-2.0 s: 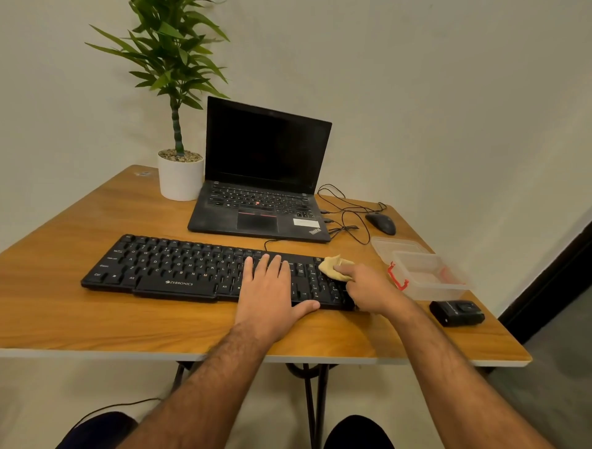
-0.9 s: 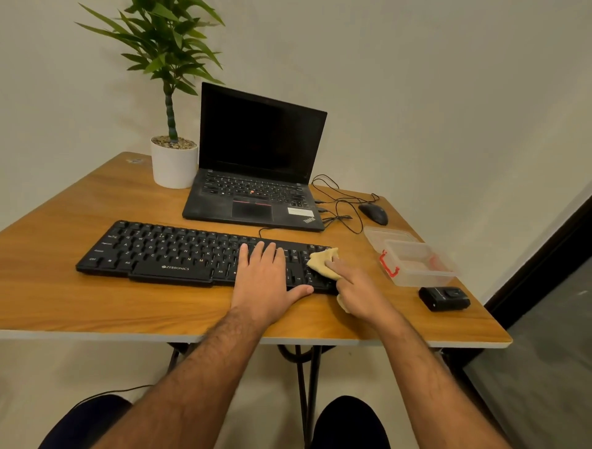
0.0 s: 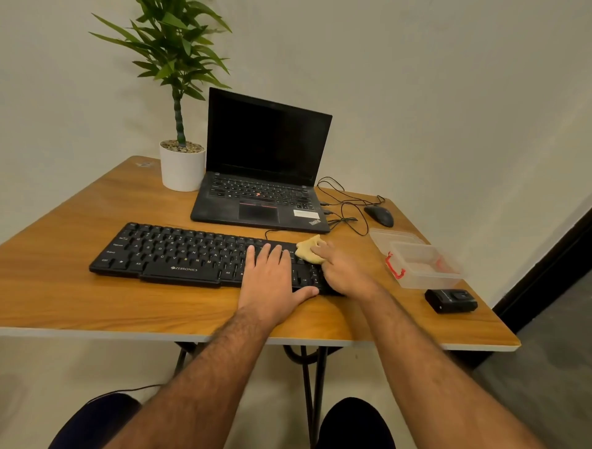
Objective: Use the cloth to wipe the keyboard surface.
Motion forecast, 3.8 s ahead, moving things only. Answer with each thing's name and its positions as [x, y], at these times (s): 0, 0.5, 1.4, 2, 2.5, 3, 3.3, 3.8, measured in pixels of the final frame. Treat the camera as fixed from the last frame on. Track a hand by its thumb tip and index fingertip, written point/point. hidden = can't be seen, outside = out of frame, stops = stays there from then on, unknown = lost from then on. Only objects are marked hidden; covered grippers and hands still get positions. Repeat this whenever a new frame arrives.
yellow cloth: [310, 249] [315, 263] [317, 282] [330, 293] [308, 252] [308, 260] [310, 260] [312, 270]
right hand: [326, 260]/[311, 245] [339, 279]/[318, 254] [344, 304]/[314, 268] [353, 291]/[329, 277] [322, 265]/[305, 243] [322, 269]/[307, 255] [323, 273]/[306, 256] [327, 282]/[304, 260]

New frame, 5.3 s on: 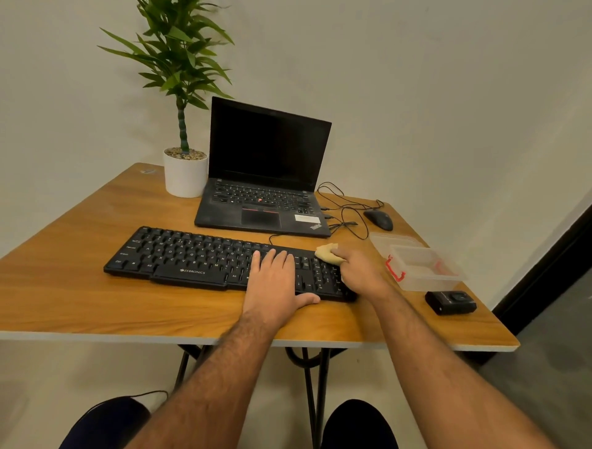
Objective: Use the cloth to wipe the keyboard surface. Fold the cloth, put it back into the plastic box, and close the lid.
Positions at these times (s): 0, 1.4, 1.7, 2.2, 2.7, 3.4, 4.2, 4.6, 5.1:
yellow cloth: [327, 254] [347, 284] [364, 289] [386, 308] [430, 330] [428, 326] [435, 325] stops
black external keyboard: [231, 263] [231, 263] [231, 263] [231, 263] [231, 263] [231, 263] [231, 263] [245, 263] [256, 260]
left hand: [321, 292]/[289, 249] [322, 266]/[338, 276] [334, 252]/[354, 255] [354, 271]/[365, 273] [396, 313]/[406, 307] [408, 314]/[395, 309] [287, 265]/[281, 243] [190, 279]/[155, 244] [201, 272]/[163, 244]
right hand: [345, 263]/[330, 248] [336, 298]/[344, 246] [348, 278]/[370, 251] [366, 279]/[369, 260] [424, 297]/[433, 291] [434, 312]/[429, 312] [317, 261]/[322, 249] [287, 292]/[296, 259] [306, 283]/[311, 258]

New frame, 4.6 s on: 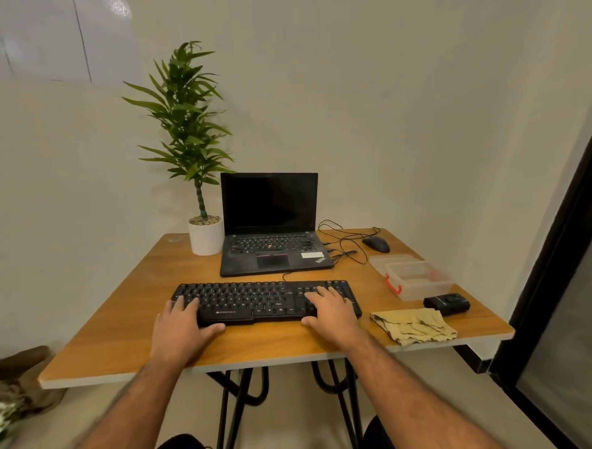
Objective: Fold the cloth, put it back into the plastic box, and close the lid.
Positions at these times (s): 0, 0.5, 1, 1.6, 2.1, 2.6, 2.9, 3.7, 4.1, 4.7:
yellow cloth: [413, 326] [413, 326] [413, 326] [413, 326] [413, 326] [413, 326] [413, 326] [432, 324] [445, 295] [411, 289]
black external keyboard: [265, 301] [274, 297] [280, 290] [281, 287] [279, 285] [281, 285] [271, 287] stops
left hand: [225, 318]/[194, 296] [232, 312]/[200, 295] [243, 305]/[209, 291] [248, 303]/[209, 288] [246, 303]/[205, 283] [244, 301]/[210, 277] [302, 288]/[294, 275] [411, 322]/[398, 305] [447, 319]/[417, 280] [371, 267]/[393, 270]
right hand: [302, 317]/[306, 289] [317, 308]/[319, 287] [324, 299]/[325, 280] [324, 297]/[348, 275] [320, 295]/[345, 276] [321, 294]/[345, 274] [354, 279]/[367, 260] [427, 326]/[448, 331] [421, 277]/[430, 280] [386, 278]/[397, 279]

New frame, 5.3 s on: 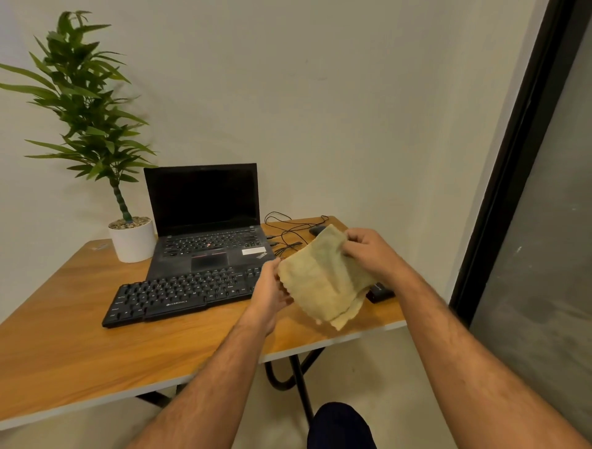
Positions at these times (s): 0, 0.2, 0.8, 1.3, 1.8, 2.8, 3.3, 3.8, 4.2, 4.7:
yellow cloth: [326, 278] [341, 283] [318, 279] [316, 275] [320, 266] [362, 245] [361, 262] [359, 266] [352, 269] [366, 263]
left hand: [279, 258]/[294, 262] [308, 252]/[309, 245] [321, 250]/[324, 262] [302, 270]/[304, 260] [291, 261]/[298, 254] [348, 251]/[335, 239] [348, 268]/[340, 252] [335, 256]/[338, 257] [330, 260]/[329, 260] [373, 261]/[361, 266]
right hand: [343, 248]/[341, 255] [333, 244]/[329, 251] [348, 252]/[319, 271] [330, 273]/[329, 258] [349, 267]/[341, 262] [380, 247]/[380, 231] [377, 252]/[367, 252] [373, 248]/[362, 250] [366, 264]/[363, 266] [388, 252]/[390, 254]

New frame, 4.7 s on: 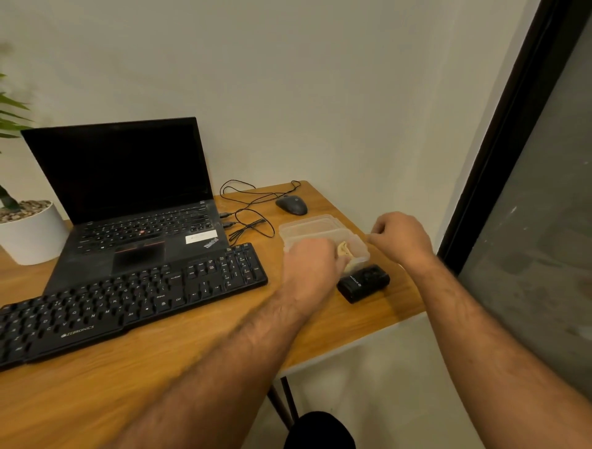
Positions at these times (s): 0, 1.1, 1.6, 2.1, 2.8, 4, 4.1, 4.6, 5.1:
small black device: [364, 282] [331, 237] [325, 252] [328, 254] [322, 254] stops
clear plastic lid: [312, 229] [312, 229] [312, 229] [312, 229] [312, 229] [317, 221] [319, 229] [324, 245] [324, 246]
left hand: [350, 253]/[334, 259] [320, 243]/[310, 248] [312, 255]/[301, 254] [304, 253]/[303, 250] [285, 229]/[279, 237] [273, 233]/[280, 220] [277, 238]/[283, 227] [293, 264]/[282, 247] [293, 249]/[282, 243]
right hand: [369, 235]/[372, 238] [346, 227]/[352, 230] [332, 244]/[338, 240] [331, 246]/[339, 241] [337, 214]/[339, 214] [354, 213]/[358, 209] [357, 227]/[362, 216] [357, 252]/[363, 235] [358, 241]/[356, 237]

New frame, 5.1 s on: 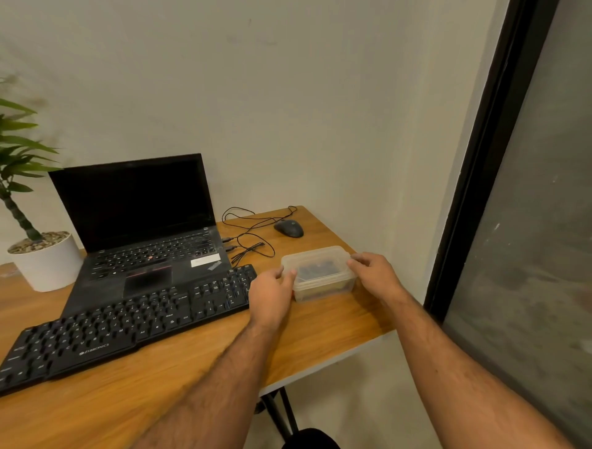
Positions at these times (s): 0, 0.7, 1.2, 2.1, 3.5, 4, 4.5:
small black device: [316, 271] [316, 271] [316, 271] [316, 271] [317, 271] [329, 250] [329, 245]
clear plastic box with red latches: [320, 280] [320, 280] [320, 280] [320, 280] [316, 279] [329, 256] [328, 250]
clear plastic lid: [318, 264] [319, 263] [318, 263] [318, 263] [315, 267] [328, 245] [327, 240]
left hand: [290, 267]/[280, 262] [289, 269]/[279, 262] [289, 270]/[280, 262] [289, 270]/[289, 281] [306, 276]/[294, 260] [317, 253]/[312, 242] [317, 246]/[314, 239]
right hand: [349, 259]/[348, 255] [349, 269]/[354, 272] [355, 268]/[352, 270] [353, 269]/[347, 260] [328, 272]/[336, 258] [349, 249]/[348, 243] [348, 245]/[348, 241]

